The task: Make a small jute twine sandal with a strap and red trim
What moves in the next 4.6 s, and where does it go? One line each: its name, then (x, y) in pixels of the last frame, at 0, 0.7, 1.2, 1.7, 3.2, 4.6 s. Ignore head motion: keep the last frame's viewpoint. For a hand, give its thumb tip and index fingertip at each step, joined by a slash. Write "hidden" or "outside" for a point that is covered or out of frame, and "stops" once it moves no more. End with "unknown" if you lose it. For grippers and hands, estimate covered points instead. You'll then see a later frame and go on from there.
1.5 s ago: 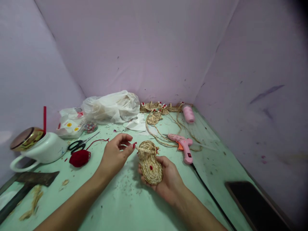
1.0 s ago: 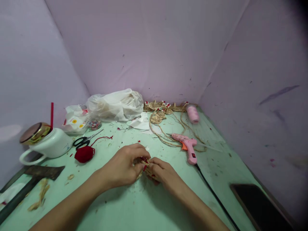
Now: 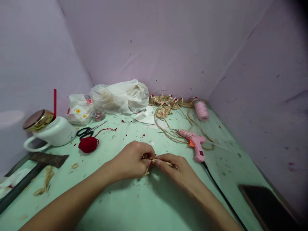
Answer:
small jute twine sandal: (153, 162) (155, 166) (157, 166) (155, 167) (148, 179) (148, 173)
left hand: (149, 161)/(152, 164) (152, 156)/(154, 157) (155, 157)/(155, 156) (153, 160)/(152, 159) (155, 162)/(150, 171) (152, 175)/(156, 173)
right hand: (156, 161)/(151, 163) (161, 163)/(159, 156) (176, 161)/(172, 156) (193, 140)/(194, 142) (157, 169)/(155, 169) (158, 170)/(156, 172)

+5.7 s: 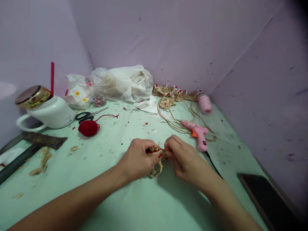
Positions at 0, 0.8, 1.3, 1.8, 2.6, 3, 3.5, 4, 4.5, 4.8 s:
small jute twine sandal: (158, 158) (161, 156) (161, 154) (157, 151) (159, 152) stops
pink hot glue gun: (197, 132) (197, 132) (198, 130) (211, 131) (220, 169) (219, 170) (218, 170) (217, 171) (216, 173) (214, 173)
left hand: (158, 156)/(161, 157) (157, 157)/(160, 157) (158, 154)/(158, 155) (154, 150)/(155, 152) (156, 152)/(157, 155) (155, 153)/(156, 156) (156, 152)/(157, 156) (157, 152)/(158, 156) (152, 154)/(158, 156) (151, 155)/(157, 155)
right hand: (175, 156)/(169, 157) (182, 152)/(178, 154) (197, 141)/(205, 151) (205, 145)/(199, 137) (218, 179)/(205, 179) (218, 181)/(205, 180) (218, 182)/(207, 184) (215, 184)/(204, 182) (215, 185)/(204, 180) (210, 187)/(201, 178)

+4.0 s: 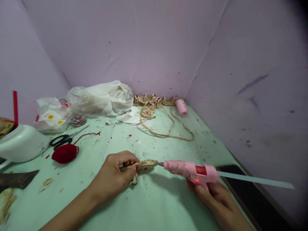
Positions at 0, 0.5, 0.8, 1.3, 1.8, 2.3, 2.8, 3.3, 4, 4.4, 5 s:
small jute twine sandal: (140, 166) (139, 167) (139, 168) (137, 168) (137, 168) (137, 168) (135, 169) (134, 170) (132, 170) (134, 168) (138, 168)
pink hot glue gun: (194, 173) (194, 175) (194, 174) (189, 173) (196, 172) (187, 171) (182, 170) (174, 169) (172, 169) (176, 169) (183, 145)
left hand: (137, 167)/(140, 170) (133, 170)/(139, 171) (131, 171)/(138, 170) (131, 169)/(138, 168) (131, 170)/(139, 168) (131, 170)/(140, 167) (131, 168)/(135, 152) (131, 164)/(135, 150) stops
right hand: (195, 185)/(188, 186) (195, 186)/(188, 183) (192, 190)/(186, 181) (186, 190)/(181, 179) (195, 188)/(188, 179) (188, 189)/(181, 177) (184, 188)/(176, 176) (174, 182)/(168, 175) (171, 181)/(168, 187) (175, 182)/(173, 187) (177, 152)/(179, 154)

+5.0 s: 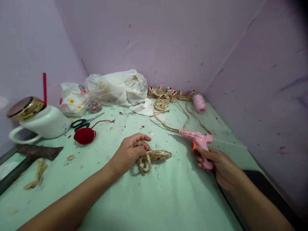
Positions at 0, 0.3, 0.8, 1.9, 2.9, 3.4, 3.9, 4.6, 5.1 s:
small jute twine sandal: (153, 157) (152, 155) (148, 157) (150, 159) (149, 156) (153, 148) (181, 156) (167, 162) (166, 164)
pink hot glue gun: (200, 142) (198, 139) (201, 163) (204, 142) (200, 144) stops
left hand: (148, 151)/(150, 142) (146, 149)/(148, 140) (147, 149)/(148, 140) (146, 146)/(147, 139) (135, 152)/(138, 146) (139, 146)/(138, 141) (146, 152)/(145, 140) (144, 162)/(154, 160) (146, 173)/(152, 154)
right hand: (193, 148)/(195, 150) (195, 147)/(196, 146) (195, 180)/(189, 171) (200, 145)/(201, 150) (165, 159)/(164, 151) (173, 154)/(174, 140) (177, 146)/(168, 144) (187, 136)/(180, 135) (184, 169)/(179, 160)

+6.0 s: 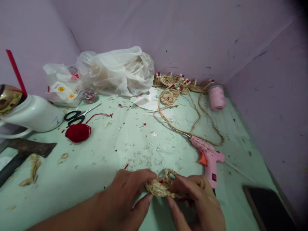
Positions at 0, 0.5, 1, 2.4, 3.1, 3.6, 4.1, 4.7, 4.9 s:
small jute twine sandal: (165, 186) (163, 186) (172, 187) (172, 184) (172, 186) (173, 187) (173, 185) (170, 175) (165, 178)
left hand: (144, 195)/(154, 179) (150, 196)/(155, 183) (152, 192)/(159, 177) (155, 187)/(157, 172) (162, 194)/(161, 179) (164, 196)/(163, 185) (163, 188)/(163, 177) (161, 172)/(148, 146) (165, 178)/(159, 159)
right hand: (173, 197)/(173, 178) (171, 199)/(172, 181) (194, 203)/(194, 181) (183, 191)/(194, 187) (178, 188)/(186, 178) (178, 209)/(183, 180) (199, 202)/(206, 184) (190, 161)/(182, 149) (187, 172)/(177, 148)

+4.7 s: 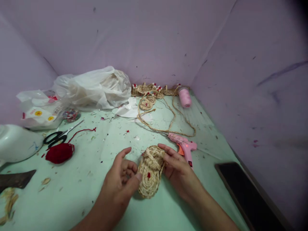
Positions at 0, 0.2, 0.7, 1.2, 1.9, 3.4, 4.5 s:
small jute twine sandal: (150, 171) (146, 175) (141, 171) (144, 173) (147, 178) (152, 178) (156, 195)
left hand: (141, 169)/(131, 150) (145, 174)/(143, 160) (141, 169)/(138, 152) (146, 172)/(143, 154) (150, 183)/(147, 159) (147, 187)/(137, 145) (146, 195)/(151, 175)
right hand: (164, 154)/(159, 146) (161, 163)/(154, 146) (157, 171)/(155, 169) (160, 170)/(161, 174) (162, 169)/(171, 183) (162, 172)/(160, 178) (158, 180)/(145, 182)

